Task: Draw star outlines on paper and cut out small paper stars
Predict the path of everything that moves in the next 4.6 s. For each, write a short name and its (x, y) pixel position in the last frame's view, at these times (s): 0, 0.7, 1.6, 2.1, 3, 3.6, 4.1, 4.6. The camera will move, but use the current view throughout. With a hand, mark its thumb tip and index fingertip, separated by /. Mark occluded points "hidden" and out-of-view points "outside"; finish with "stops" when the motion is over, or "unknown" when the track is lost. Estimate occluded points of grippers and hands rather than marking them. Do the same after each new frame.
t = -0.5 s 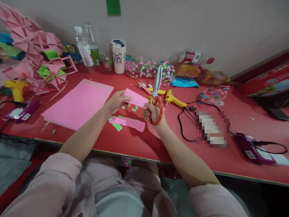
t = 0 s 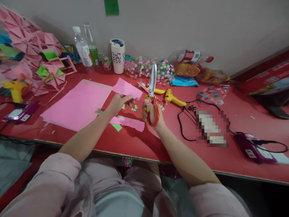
red-handled scissors: (152, 98) (136, 108) stops
small pink paper piece: (126, 90) (106, 77) (110, 78) (110, 78) (110, 78) (113, 82) (114, 89) (114, 89)
left hand: (134, 95)/(134, 101) (114, 82)/(117, 87) (118, 84)/(121, 89) (118, 83)/(120, 88) (118, 84)/(120, 89) (120, 82)/(124, 90) (122, 87)/(126, 97) (122, 86)/(126, 97)
right hand: (143, 100)/(144, 109) (130, 110)/(137, 117) (131, 108)/(136, 117) (130, 107)/(136, 114) (130, 107)/(137, 114) (133, 106)/(135, 117) (131, 107)/(131, 118) (131, 108)/(132, 119)

